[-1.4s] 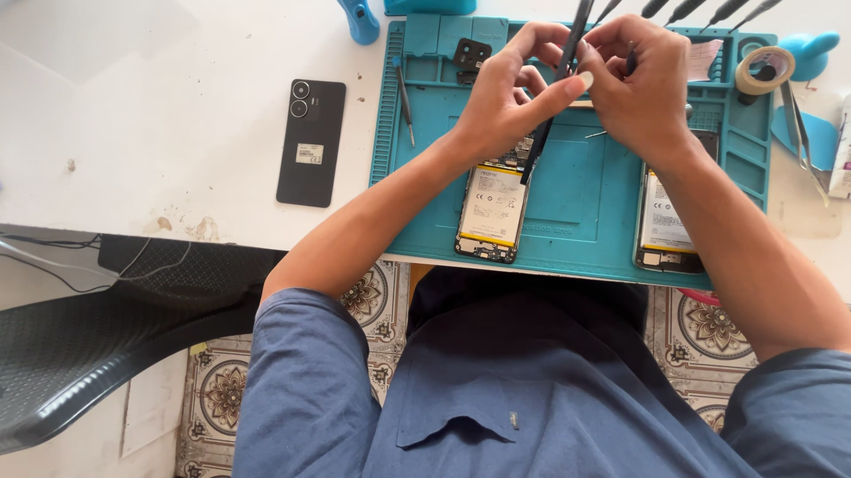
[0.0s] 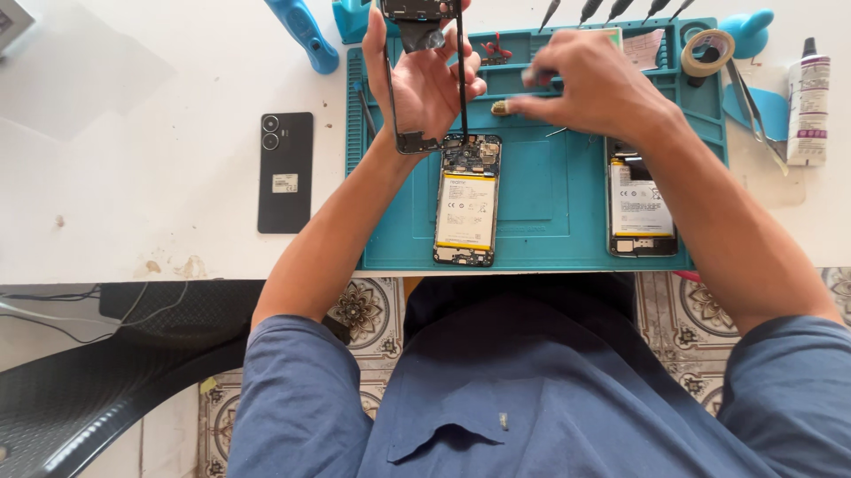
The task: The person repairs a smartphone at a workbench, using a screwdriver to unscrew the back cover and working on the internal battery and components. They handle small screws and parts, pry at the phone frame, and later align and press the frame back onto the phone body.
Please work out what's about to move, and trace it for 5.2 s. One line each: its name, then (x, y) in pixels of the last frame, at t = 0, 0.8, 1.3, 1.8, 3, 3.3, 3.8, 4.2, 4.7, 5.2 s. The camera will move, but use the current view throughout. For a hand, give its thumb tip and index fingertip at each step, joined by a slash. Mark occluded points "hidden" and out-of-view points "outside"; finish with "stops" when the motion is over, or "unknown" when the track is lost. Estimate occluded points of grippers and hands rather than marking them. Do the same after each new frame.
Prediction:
black phone frame: (425, 69) (461, 63) (473, 82) (466, 85) (456, 75) (458, 77) (458, 73) (469, 72) (468, 68) (476, 71)
small wooden brush: (519, 108) (526, 24) (534, 8) (510, 26) (531, 15) (533, 15) (513, 14) (532, 13) hidden hidden
dark precision screwdriver: (543, 81) (571, 47) (568, 43) (553, 58) (559, 38) (560, 37) (561, 54) (562, 49) (586, 32) (566, 44)
left hand: (365, 29)/(465, 8) (419, 22)/(489, 24) (446, 32)/(506, 29) (441, 35)/outside (419, 26)/(481, 9) (424, 32)/(490, 22) (429, 20)/(488, 13) (439, 23)/(498, 20) (434, 25)/(486, 22) (451, 39)/(482, 18)
right hand: (518, 105)/(532, 77) (540, 31)/(546, 29) (546, 27)/(544, 4) (523, 47)/(520, 24) (533, 30)/(540, 20) (532, 29)/(535, 10) (533, 33)/(530, 13) (536, 33)/outside (562, 17)/(564, 29) (540, 32)/(544, 35)

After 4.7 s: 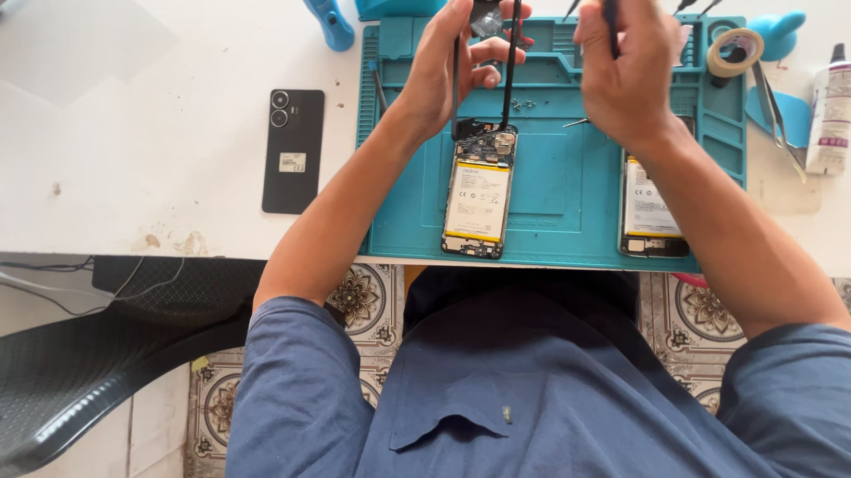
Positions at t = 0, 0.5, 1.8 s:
black phone frame: (485, 56) (494, 59) (529, 130)
dark precision screwdriver: (610, 25) (588, 36) hidden
left hand: (455, 8)/(507, 8) (471, 24)/(504, 4) (477, 80)/(549, 70)
right hand: (587, 7)/(588, 20) (563, 22)/(567, 26) (596, 65)/(620, 101)

